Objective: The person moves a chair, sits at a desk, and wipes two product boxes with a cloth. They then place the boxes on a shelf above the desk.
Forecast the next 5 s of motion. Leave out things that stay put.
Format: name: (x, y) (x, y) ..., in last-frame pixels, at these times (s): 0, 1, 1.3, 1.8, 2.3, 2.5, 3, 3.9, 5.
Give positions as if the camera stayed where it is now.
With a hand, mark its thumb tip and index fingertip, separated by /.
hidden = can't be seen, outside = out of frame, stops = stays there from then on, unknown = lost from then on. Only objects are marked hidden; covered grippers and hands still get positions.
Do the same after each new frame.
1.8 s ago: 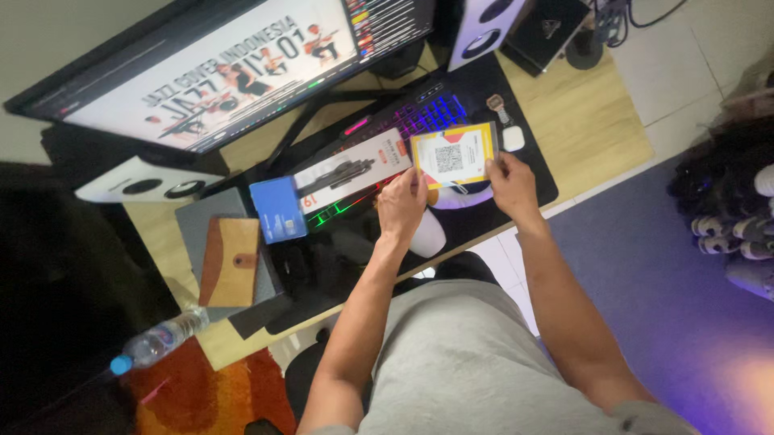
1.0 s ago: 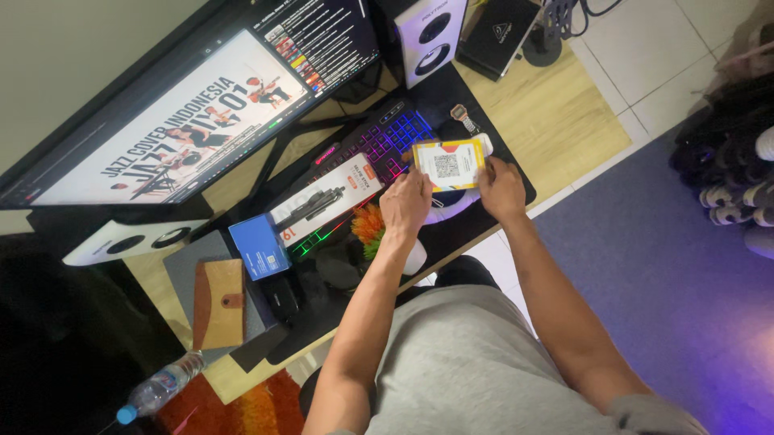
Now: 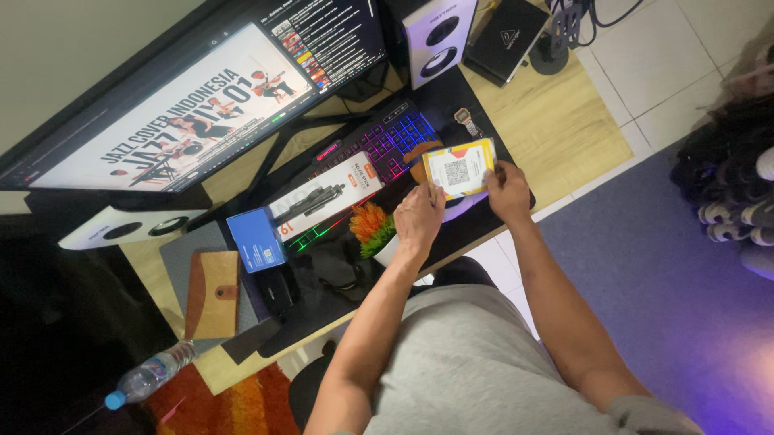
small yellow and white box with QR code: (460, 169) (468, 166) (443, 174) stops
small blue box: (256, 239) (256, 239) (256, 239) (256, 239) (256, 239) (250, 236) (258, 232) (265, 232) (358, 195)
left hand: (441, 189)/(431, 192) (400, 208)/(388, 202) (306, 245)/(298, 240) (252, 290)/(236, 289) (258, 284)/(242, 283) (255, 278)/(244, 277) (255, 271)/(241, 269) (249, 273)/(236, 265) (325, 246)/(303, 219)
right hand: (487, 172)/(499, 163) (487, 156)/(506, 151) (427, 150)/(438, 139) (282, 218)/(283, 199) (238, 236)/(235, 216) (234, 239)/(228, 217) (238, 235)/(232, 212) (249, 236)/(247, 213) (370, 208)/(379, 186)

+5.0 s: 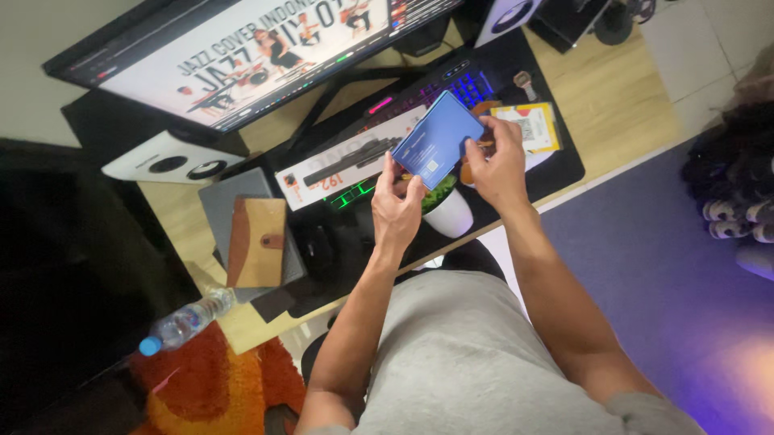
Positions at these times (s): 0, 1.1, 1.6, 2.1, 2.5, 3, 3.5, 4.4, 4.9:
small blue box: (438, 139) (602, 123) (596, 146) (589, 148) (586, 147) (592, 138) (593, 133) (588, 149) (588, 149)
left hand: (418, 180)/(389, 154) (598, 125)/(577, 94) (598, 134)/(584, 110) (595, 139)/(576, 122) (592, 143)/(573, 115) (608, 139)/(598, 108) (559, 125)/(554, 98) (360, 206)/(337, 150) (345, 199)/(329, 149)
right hand: (469, 143)/(481, 120) (645, 133)/(656, 126) (625, 165)/(632, 163) (612, 164)/(618, 163) (606, 165)/(615, 161) (604, 160)/(624, 149) (610, 130)/(628, 113) (485, 162)/(490, 143) (446, 181)/(450, 161)

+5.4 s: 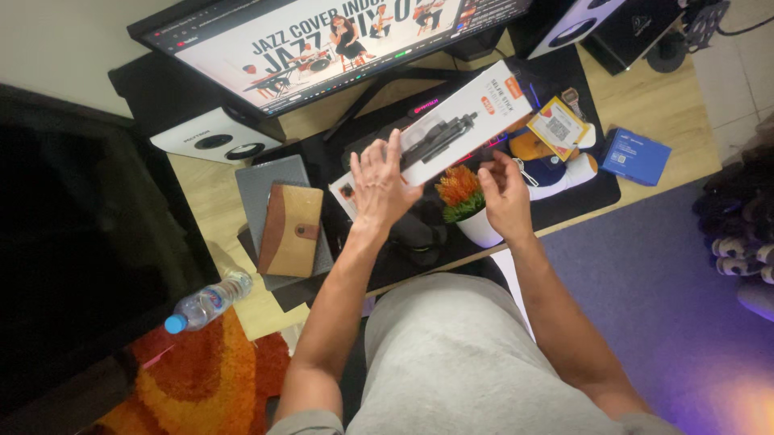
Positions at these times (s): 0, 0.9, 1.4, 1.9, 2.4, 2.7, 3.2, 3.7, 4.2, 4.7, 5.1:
long white selfie stick box: (429, 140) (466, 163) (428, 200) (358, 257) (352, 249) (354, 228) (348, 204) (383, 175) (397, 176) (415, 185) (414, 182)
dark gray cloth: (420, 234) (420, 234) (420, 234) (420, 234) (407, 231) (410, 223) (429, 202) (411, 254) (409, 230) (400, 159) (382, 124)
left hand: (412, 180)/(393, 129) (460, 225)/(417, 181) (445, 246)/(411, 218) (388, 296)/(361, 276) (365, 291)/(334, 274) (354, 280)/(329, 254) (341, 252)/(330, 220) (346, 222)/(379, 202) (363, 230)/(382, 203) (377, 238)/(400, 213) (378, 235)/(400, 209)
right hand: (483, 172)/(495, 153) (498, 169)/(490, 148) (497, 187)/(479, 171) (493, 206)/(482, 201) (408, 256)/(405, 226) (401, 246)/(402, 226) (425, 216)/(424, 183) (413, 288)/(398, 246) (415, 253)/(395, 213) (405, 181)/(392, 140) (390, 140)/(364, 91)

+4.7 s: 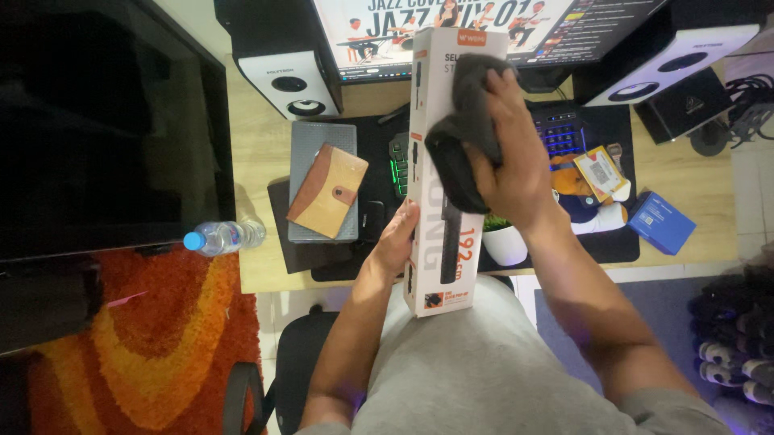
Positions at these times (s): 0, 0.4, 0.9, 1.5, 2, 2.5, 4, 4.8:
long white selfie stick box: (453, 175) (453, 174) (447, 166) (419, 138) (383, 140) (399, 155) (430, 162) (376, 138)
dark gray cloth: (467, 130) (468, 90) (446, 123) (418, 219) (424, 273) (428, 245) (417, 173) (416, 260)
left hand: (414, 205)/(439, 192) (415, 203)/(438, 189) (412, 190)/(439, 181) (379, 187)/(400, 166) (350, 172)/(383, 154) (362, 193)/(390, 174) (390, 195)/(415, 175) (346, 169)/(387, 150)
right hand: (475, 145)/(487, 93) (480, 97)/(485, 32) (464, 149)/(442, 92) (432, 238)/(411, 204) (448, 299)/(420, 273) (453, 261)/(431, 232) (432, 181)/(412, 137) (426, 277)/(410, 250)

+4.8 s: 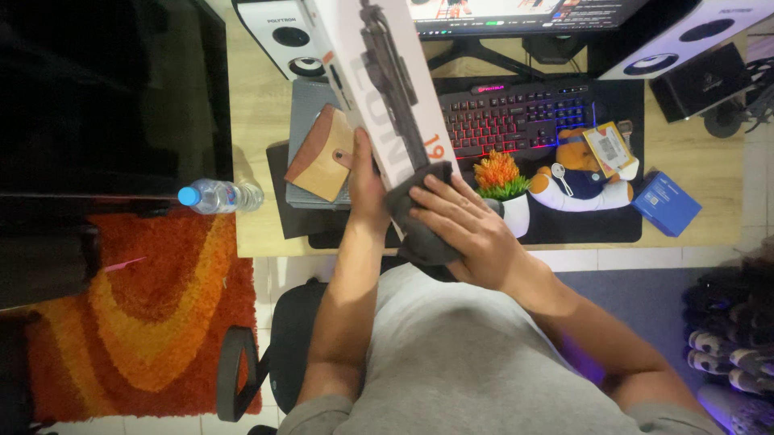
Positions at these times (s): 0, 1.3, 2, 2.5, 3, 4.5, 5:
long white selfie stick box: (387, 99) (435, 133) (461, 144) (428, 121) (386, 101) (453, 134) (463, 125)
dark gray cloth: (424, 215) (464, 129) (483, 61) (418, 153) (421, 220) (499, 87) (520, 71)
left hand: (355, 130)/(397, 113) (393, 170)/(429, 168) (424, 187)/(450, 166) (400, 171)/(406, 145) (349, 139)/(397, 118) (428, 194)/(445, 164) (453, 198)/(436, 139)
right hand: (432, 241)/(417, 211) (482, 132)/(469, 92) (510, 47)/outside (435, 177)/(410, 138) (425, 246)/(411, 217) (524, 92)/(528, 27) (527, 63)/outside

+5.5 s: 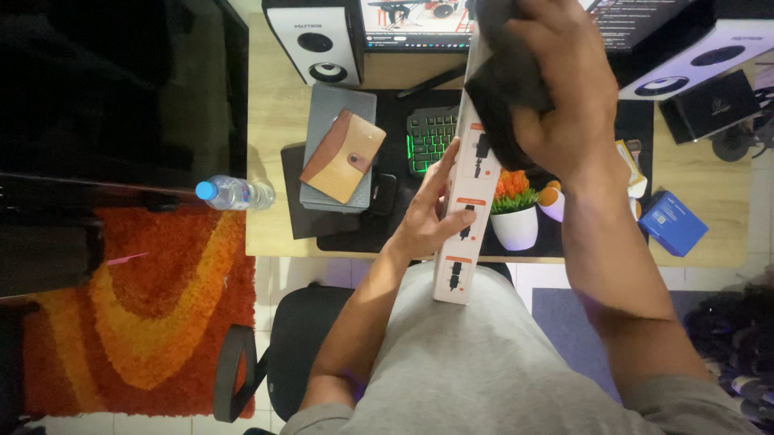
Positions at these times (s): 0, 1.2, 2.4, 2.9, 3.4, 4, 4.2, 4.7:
long white selfie stick box: (478, 145) (451, 139) (372, 116) (400, 118) (420, 122) (466, 129) (479, 133) (488, 144)
dark gray cloth: (508, 80) (455, 150) (461, 259) (482, 233) (470, 225) (484, 166) (502, 131) (506, 74)
left hand: (471, 216)/(453, 142) (420, 178)/(423, 137) (370, 134)/(334, 101) (401, 143)/(351, 107) (402, 151)/(381, 113) (439, 175)/(414, 129) (451, 182)/(427, 135) (455, 186)/(440, 140)
right hand: (527, 89)/(520, 28) (468, 176)/(452, 140) (484, 294)/(450, 260) (499, 260)/(484, 214) (479, 247)/(461, 213) (495, 187)/(487, 143) (514, 147)/(512, 99) (527, 85)/(519, 29)

